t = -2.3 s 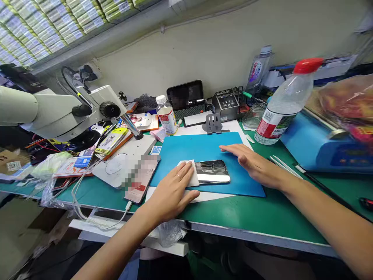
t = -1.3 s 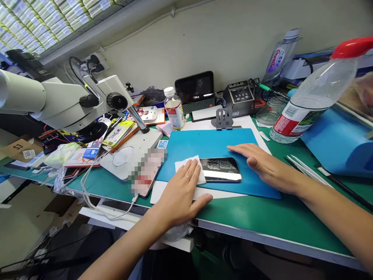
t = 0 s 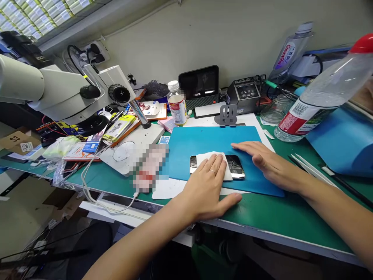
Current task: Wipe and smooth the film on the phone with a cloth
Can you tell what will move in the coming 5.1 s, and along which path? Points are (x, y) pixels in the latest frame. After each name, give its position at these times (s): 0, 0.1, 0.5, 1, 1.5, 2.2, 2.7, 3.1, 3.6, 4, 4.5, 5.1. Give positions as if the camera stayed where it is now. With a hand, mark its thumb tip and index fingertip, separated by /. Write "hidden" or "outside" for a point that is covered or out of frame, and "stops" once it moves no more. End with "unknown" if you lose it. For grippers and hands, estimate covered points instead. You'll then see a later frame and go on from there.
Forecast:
white wiping cloth: (214, 166) (214, 170) (225, 171) (228, 172) (230, 172) (217, 164) (197, 163) (209, 171) (210, 167) (215, 162) (196, 173) (196, 171)
left hand: (244, 198)/(227, 161) (245, 208)/(229, 167) (253, 211)/(240, 170) (248, 204)/(246, 173) (244, 201)/(247, 174) (236, 193)/(230, 161) (220, 189)/(208, 158) (239, 209)/(225, 169) (252, 212)/(230, 168) (269, 215)/(251, 178) (232, 210)/(208, 167) (227, 208)/(208, 168)
right hand: (255, 158)/(229, 145) (254, 158)/(228, 146) (256, 158)/(229, 146) (255, 157)/(228, 145) (254, 157)/(228, 146) (251, 161)/(227, 147) (241, 163)/(224, 148) (229, 192)/(213, 162) (232, 191)/(214, 165) (235, 187)/(217, 162) (239, 184)/(219, 159) (226, 184)/(217, 157)

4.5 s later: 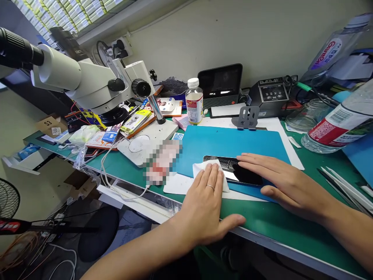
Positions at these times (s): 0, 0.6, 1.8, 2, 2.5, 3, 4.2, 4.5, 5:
white wiping cloth: (210, 173) (209, 172) (231, 177) (223, 180) (241, 181) (238, 180) (252, 173) (222, 168) (240, 174)
left hand: (246, 216)/(223, 169) (241, 214)/(222, 170) (261, 217)/(248, 179) (243, 207)/(242, 181) (255, 204)/(257, 183) (252, 202)/(257, 183) (282, 212)/(272, 171) (242, 199)/(235, 166) (288, 230)/(254, 170)
right hand: (257, 191)/(237, 162) (242, 189)/(234, 160) (249, 197)/(240, 156) (272, 188)/(244, 152) (301, 178)/(248, 151) (293, 176)/(247, 153) (291, 169)/(255, 140) (286, 173)/(251, 145) (285, 170)/(249, 147)

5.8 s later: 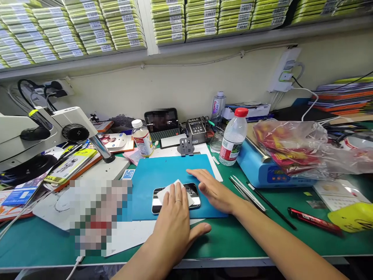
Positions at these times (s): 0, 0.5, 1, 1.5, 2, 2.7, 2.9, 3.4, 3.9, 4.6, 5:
white wiping cloth: (174, 194) (167, 203) (189, 194) (167, 190) (170, 198) (186, 201) (185, 188) (161, 200) (182, 194) (191, 191) (170, 200)
left hand: (209, 225)/(186, 188) (182, 231)/(178, 196) (211, 226)/(200, 188) (186, 211)/(177, 182) (187, 230)/(181, 193) (205, 238)/(197, 195) (206, 213)/(194, 183) (181, 229)/(171, 193) (206, 218)/(190, 185) (222, 223)/(201, 184) (199, 245)/(183, 194)
right hand: (199, 187)/(184, 171) (199, 189)/(184, 173) (200, 180)/(187, 171) (201, 174)/(188, 169) (200, 175)/(188, 171) (190, 188)/(186, 175) (195, 179)/(187, 174) stops

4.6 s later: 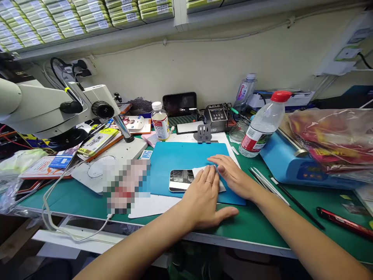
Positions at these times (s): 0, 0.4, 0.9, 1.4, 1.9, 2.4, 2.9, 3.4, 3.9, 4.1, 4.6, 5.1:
white wiping cloth: (209, 177) (188, 182) (184, 178) (203, 177) (177, 182) (195, 186) (200, 185) (201, 183) (183, 183) (205, 178) (199, 183) (200, 186)
left hand: (241, 211)/(220, 173) (215, 226)/(200, 179) (206, 211)/(195, 175) (236, 214)/(214, 171) (190, 212)/(189, 178) (208, 205)/(210, 185) (212, 201)/(214, 185) (213, 205)/(215, 183) (195, 200)/(197, 180) (221, 202)/(216, 176) (215, 208)/(213, 181) (213, 210)/(213, 185)
right hand: (218, 167)/(205, 161) (217, 167)/(203, 161) (219, 166)/(204, 161) (218, 165)/(203, 160) (213, 173)/(203, 163) (217, 169)/(204, 161) (218, 166)/(205, 160) stops

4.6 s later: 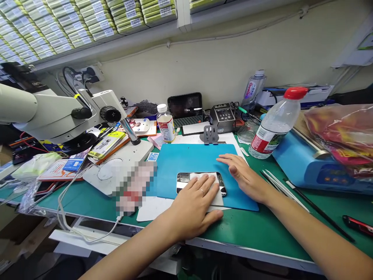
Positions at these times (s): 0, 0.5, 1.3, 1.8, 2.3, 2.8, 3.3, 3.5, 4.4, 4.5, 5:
white wiping cloth: (207, 187) (208, 190) (177, 194) (211, 182) (186, 186) (189, 186) (214, 177) (202, 187) (197, 190) (181, 184) (208, 183)
left hand: (225, 214)/(222, 185) (223, 216)/(222, 189) (193, 216)/(189, 185) (239, 218)/(221, 176) (211, 218)/(196, 181) (212, 216)/(199, 181) (246, 211)/(223, 171) (225, 217)/(214, 183) (219, 219)/(206, 184) (194, 203)/(188, 178) (227, 213)/(217, 179)
right hand: (229, 167)/(214, 161) (229, 167)/(213, 161) (215, 180)/(209, 168) (234, 181)/(215, 151) (235, 179)/(219, 148) (230, 176)/(217, 149) (229, 171)/(216, 151) (230, 171)/(216, 152) (221, 168)/(211, 165) (220, 167)/(210, 166) (224, 166)/(213, 166)

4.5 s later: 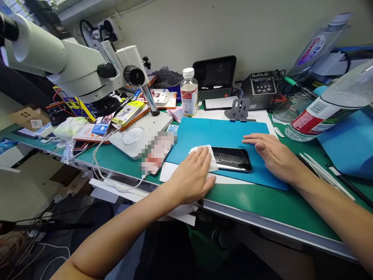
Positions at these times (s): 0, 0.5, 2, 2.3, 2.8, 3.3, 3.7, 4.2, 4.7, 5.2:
white wiping cloth: (203, 158) (234, 160) (232, 164) (232, 164) (228, 164) (223, 175) (241, 167) (231, 170) (240, 161) (237, 161)
left hand: (217, 176)/(211, 153) (253, 189)/(245, 158) (256, 191)/(244, 160) (262, 197)/(244, 159) (258, 201)/(242, 163) (237, 225)/(242, 174) (286, 222)/(254, 162) (240, 224)/(249, 171) (283, 206)/(252, 155) (274, 206)/(250, 158)
right hand: (255, 144)/(238, 144) (261, 142)/(241, 144) (268, 140)/(244, 143) (267, 138)/(243, 142) (271, 138)/(245, 142) stops

